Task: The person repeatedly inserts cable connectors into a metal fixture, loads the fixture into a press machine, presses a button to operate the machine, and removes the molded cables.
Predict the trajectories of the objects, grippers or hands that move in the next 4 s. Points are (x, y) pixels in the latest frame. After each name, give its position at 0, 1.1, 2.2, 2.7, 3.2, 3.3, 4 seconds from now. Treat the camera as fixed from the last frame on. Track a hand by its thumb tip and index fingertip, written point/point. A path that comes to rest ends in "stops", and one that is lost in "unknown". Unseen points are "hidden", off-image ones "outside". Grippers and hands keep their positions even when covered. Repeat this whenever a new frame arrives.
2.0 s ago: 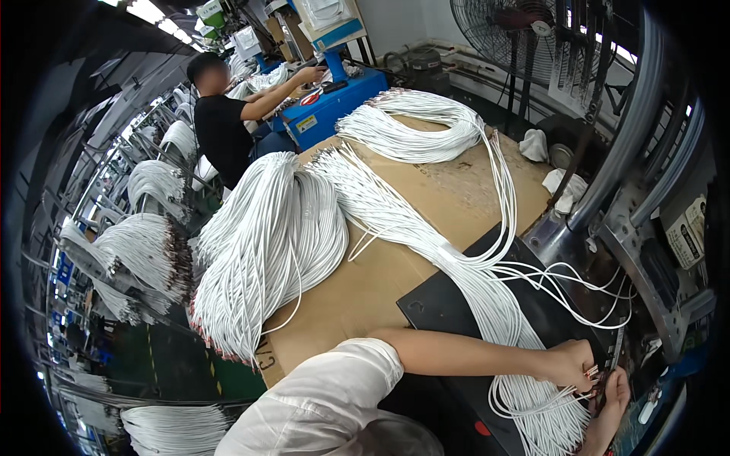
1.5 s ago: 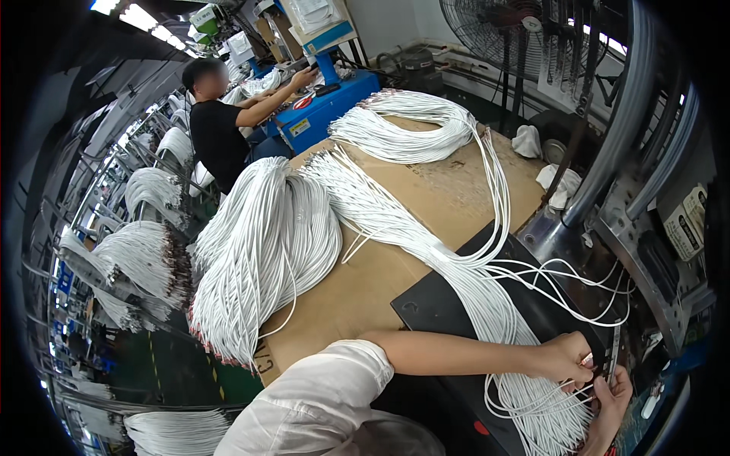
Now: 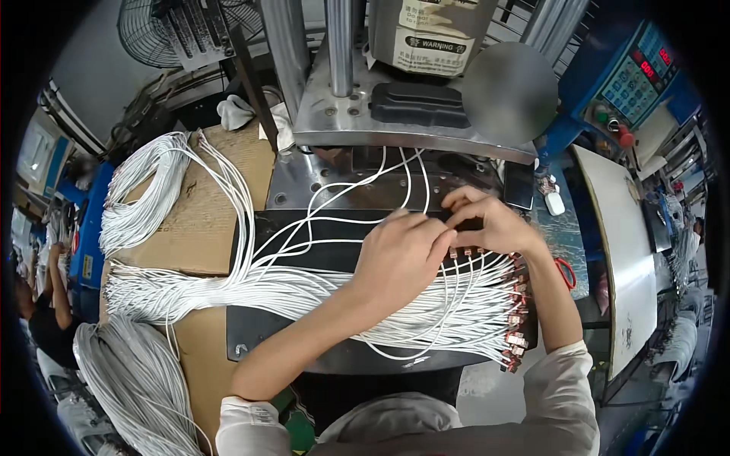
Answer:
bunch of four white cables: (451, 308) (439, 307) (382, 234) (386, 241) (389, 227) stops
left hand: (453, 240)/(437, 237) (306, 204)/(302, 182) (419, 169)/(404, 174) (423, 187)/(414, 166) (303, 379)/(312, 372) (307, 375)/(314, 369) (257, 378)/(243, 378)
right hand: (455, 237)/(446, 213) (443, 192)/(443, 183) (455, 128)/(457, 111) (432, 151)/(431, 134) (460, 385)/(464, 372) (455, 388)/(461, 373) (427, 434)/(403, 413)

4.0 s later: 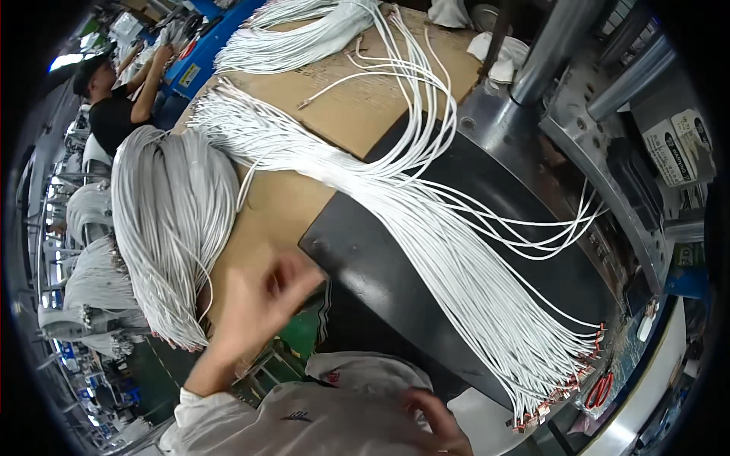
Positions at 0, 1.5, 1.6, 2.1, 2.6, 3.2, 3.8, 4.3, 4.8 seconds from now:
metal fixture bar: (605, 260) (605, 260) (605, 260) (605, 260) (605, 260) (605, 260) (605, 260) (581, 251) (598, 269)
bunch of four white cables: hidden hidden hidden hidden (542, 290) (559, 272) (555, 355) (494, 331) (496, 330)
left hand: (316, 284)/(299, 273) (538, 306)/(550, 298) (531, 279)/(542, 277) (508, 283)/(510, 263) (523, 271)/(533, 265) (539, 257)/(543, 243) (599, 373)/(588, 377) (564, 298)/(560, 306) (556, 311)/(554, 304)

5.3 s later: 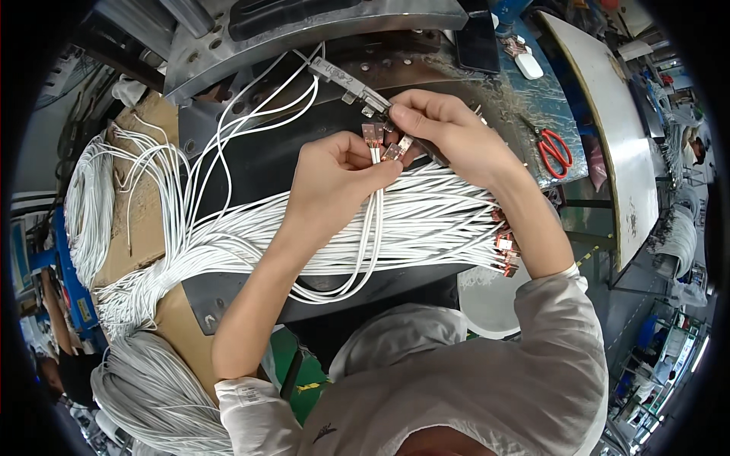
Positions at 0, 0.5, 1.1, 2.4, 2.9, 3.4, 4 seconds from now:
metal fixture bar: (363, 93) (353, 112) (365, 122) (389, 108) (389, 108) (389, 108) (358, 117)
bunch of four white cables: (265, 111) (265, 111) (265, 111) (236, 116) (244, 130) (153, 151) (153, 151)
bunch of four white cables: (371, 234) (375, 237) (379, 238) (399, 205) (399, 205) (399, 205) (383, 180)
left hand: (395, 167)/(385, 163) (395, 149)/(382, 152) (394, 168)/(384, 165) (343, 78)/(322, 57) (323, 68)/(321, 58) (194, 128)/(175, 111) (431, 176)/(400, 161)
right hand: (395, 110)/(384, 123) (392, 126)/(382, 130) (395, 154)/(385, 132) (369, 32)/(364, 21) (346, 15)/outside (374, 77)/(382, 70) (410, 108)/(392, 99)

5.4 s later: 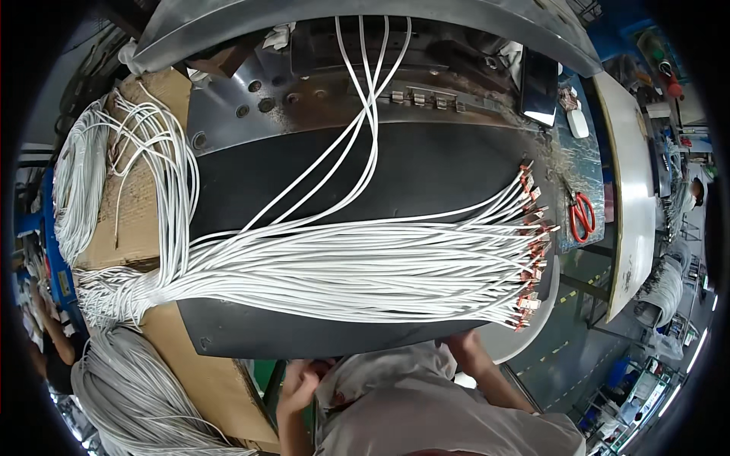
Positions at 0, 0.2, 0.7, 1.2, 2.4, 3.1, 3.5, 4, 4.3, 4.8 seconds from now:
metal fixture bar: (428, 100) (428, 100) (428, 100) (428, 100) (428, 100) (428, 100) (428, 100) (428, 100) (431, 100) (463, 131)
bunch of four white cables: hidden hidden hidden hidden hidden (426, 154) (414, 128) (503, 238) (377, 288) (410, 299)
left hand: (313, 369)/(326, 351) (291, 332)/(296, 313) (288, 330)/(289, 314) (373, 217)/(390, 186) (374, 233)/(357, 208) (308, 165)/(304, 151) (288, 147)/(279, 129) (552, 214)/(547, 220) (443, 194)/(448, 193) (461, 268)/(465, 251)
right hand: (460, 327)/(439, 317) (469, 311)/(459, 294) (457, 296)/(430, 289) (492, 284)/(487, 210) unknown

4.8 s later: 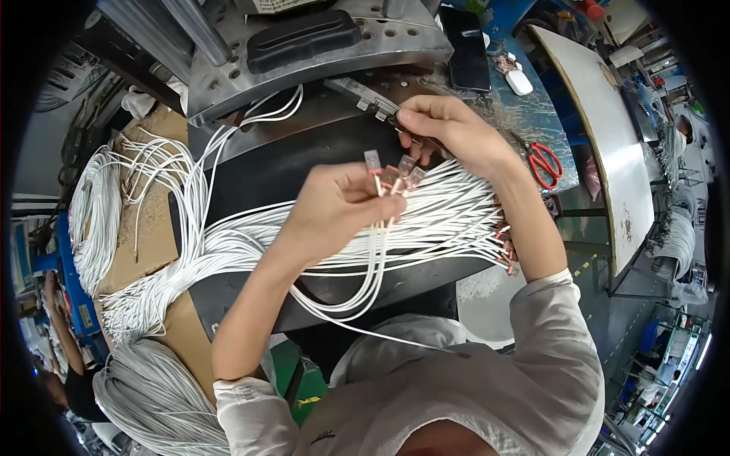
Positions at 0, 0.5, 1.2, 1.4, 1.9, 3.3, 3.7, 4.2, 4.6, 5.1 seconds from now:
metal fixture bar: (382, 107) (374, 115) (380, 118) (375, 127) (381, 130) (380, 127) (380, 127) (381, 134) hidden hidden
bunch of four white cables: (242, 123) (242, 123) (242, 123) (242, 123) (242, 123) (259, 147) (167, 165) stops
bunch of four white cables: (376, 256) (374, 242) (387, 238) (389, 236) (392, 236) (403, 216) (403, 216) (395, 208) (340, 117) (348, 147)
left hand: (412, 217)/(415, 205) (393, 177)/(389, 174) (386, 169)/(386, 171) (388, 172)/(387, 167) (391, 190)/(384, 176) (355, 126)/(350, 123) (216, 159)/(196, 136) (436, 211)/(415, 182) (368, 107)/(356, 106) (359, 88)/(339, 87)
right hand: (401, 118)/(399, 130) (392, 121)/(386, 136) (401, 145)/(396, 138) (397, 155)/(390, 144) (401, 158)/(393, 137) (383, 50)/(391, 31) (394, 93)/(394, 83) (438, 123)/(431, 109) (365, 30)/(364, 18) (389, 24)/(387, 11)

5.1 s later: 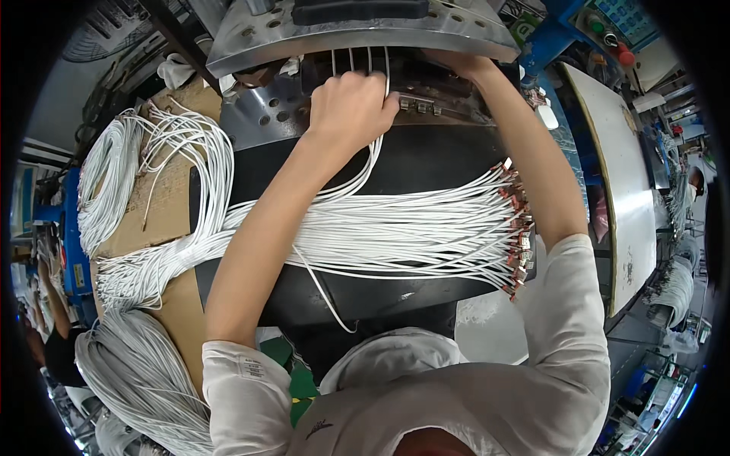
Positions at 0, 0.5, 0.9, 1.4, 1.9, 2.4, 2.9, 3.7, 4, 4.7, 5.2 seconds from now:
metal fixture bar: (420, 106) (420, 106) (420, 106) (420, 106) (420, 106) (420, 106) (420, 106) (420, 106) (420, 106) (420, 106) (396, 122)
bunch of four white cables: (367, 154) (370, 175) (370, 175) (370, 175) (272, 118) stops
bunch of four white cables: hidden hidden hidden hidden hidden hidden (397, 177) (386, 140) (374, 110) (441, 216) (374, 246)
left hand: (390, 97)/(371, 93) (309, 353)/(322, 340) (289, 326)/(290, 314) (348, 373)/(344, 366) (289, 136)/(281, 120) (325, 226)/(318, 206) (329, 202)/(320, 192) (331, 184)/(322, 176) (280, 139)/(277, 151) (487, 162)/(488, 180) (401, 183)/(404, 175)
right hand: (424, 40)/(424, 27) (443, 346)/(425, 330) (469, 300)/(454, 291) (429, 306)/(418, 297) (447, 338)/(424, 312) (461, 187)/(458, 165) (448, 176)/(441, 157) (426, 143)/(425, 148) (435, 154)/(436, 169) (447, 108)/(423, 131) (412, 138)/(419, 119)

